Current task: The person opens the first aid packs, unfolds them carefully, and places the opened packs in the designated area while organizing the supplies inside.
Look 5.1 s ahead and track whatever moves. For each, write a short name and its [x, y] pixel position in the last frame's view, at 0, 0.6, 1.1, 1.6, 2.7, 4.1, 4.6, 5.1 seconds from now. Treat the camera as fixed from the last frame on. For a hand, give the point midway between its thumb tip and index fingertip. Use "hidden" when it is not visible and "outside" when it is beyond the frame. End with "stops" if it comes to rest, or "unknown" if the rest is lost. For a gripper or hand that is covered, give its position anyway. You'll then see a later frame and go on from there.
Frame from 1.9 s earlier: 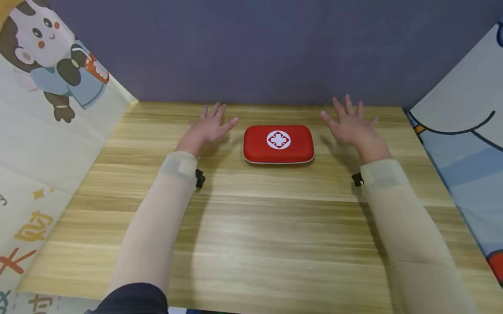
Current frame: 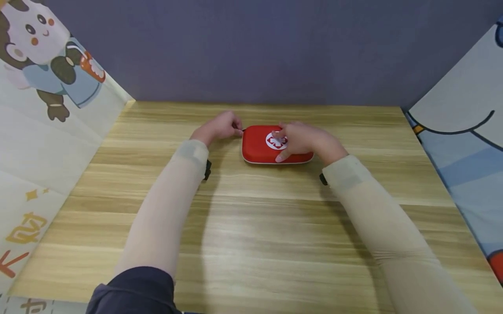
left hand: [243, 134] [236, 143] [236, 155] [237, 162] [239, 164] [252, 165] [256, 170] [249, 166]
right hand: [277, 147] [276, 147] [277, 147] [276, 147] [272, 152] [269, 157] [273, 150] [275, 164]

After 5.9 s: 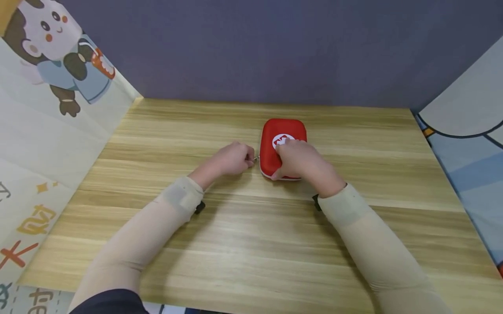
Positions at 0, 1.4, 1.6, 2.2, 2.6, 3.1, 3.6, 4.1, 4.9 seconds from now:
red zippered first aid case: [283, 148] [284, 148] [284, 148] [287, 149] [292, 150] stops
left hand: [252, 165] [255, 183] [256, 185] [261, 190] [257, 185] [248, 158] [248, 155] [249, 161] [252, 170]

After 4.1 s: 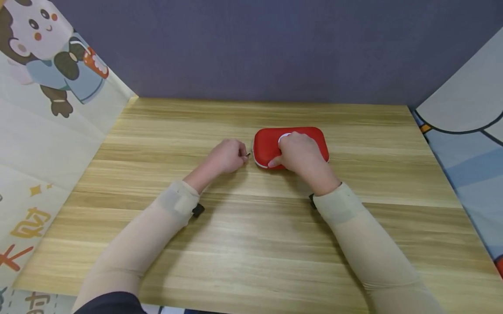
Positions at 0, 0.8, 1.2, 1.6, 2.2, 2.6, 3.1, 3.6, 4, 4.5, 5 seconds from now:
left hand: [246, 160] [249, 170] [252, 173] [255, 179] [259, 169] [260, 145] [266, 159] [257, 155] [259, 157] [246, 153] [245, 157]
right hand: [280, 162] [282, 163] [282, 163] [282, 162] [281, 159] [282, 152] [270, 156] [265, 158] [277, 142] [325, 141] [330, 159]

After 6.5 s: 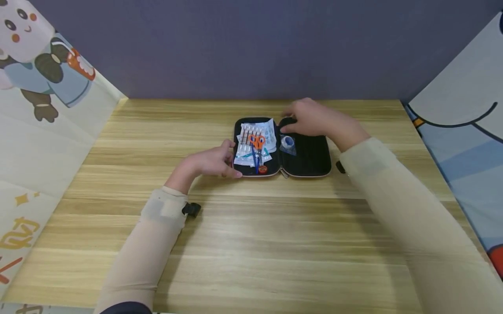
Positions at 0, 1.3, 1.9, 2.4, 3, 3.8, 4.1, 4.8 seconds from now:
clear pack of cotton swabs: [248, 139] [260, 110] [323, 123] [320, 127] [304, 128] [293, 127] stops
right hand: [283, 125] [274, 105] [335, 114] [334, 124] [319, 124] [309, 114] [273, 110] [257, 132]

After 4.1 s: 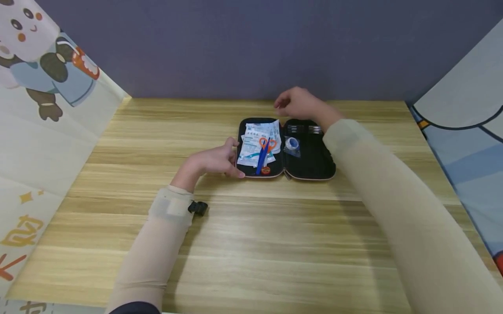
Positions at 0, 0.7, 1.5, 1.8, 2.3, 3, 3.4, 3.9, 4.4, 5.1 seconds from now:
white packet with teal swoosh: [253, 147] [253, 147] [253, 137] [257, 117] [315, 110] [331, 148] [327, 155] [315, 154] [312, 154] [305, 155]
right hand: [277, 111] [260, 133] [260, 120] [268, 100] [325, 89] [333, 131] [323, 138] [317, 138] [323, 153] [314, 152]

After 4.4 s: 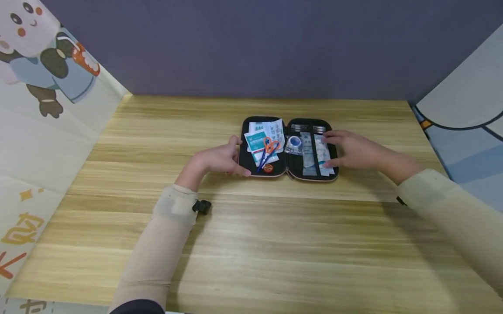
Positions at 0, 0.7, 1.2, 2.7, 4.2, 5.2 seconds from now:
white packet with green print: [270, 132] [270, 132] [270, 132] [306, 95] [337, 151] [327, 152]
right hand: [326, 153] [317, 152] [315, 138] [320, 94] [342, 161] [326, 161]

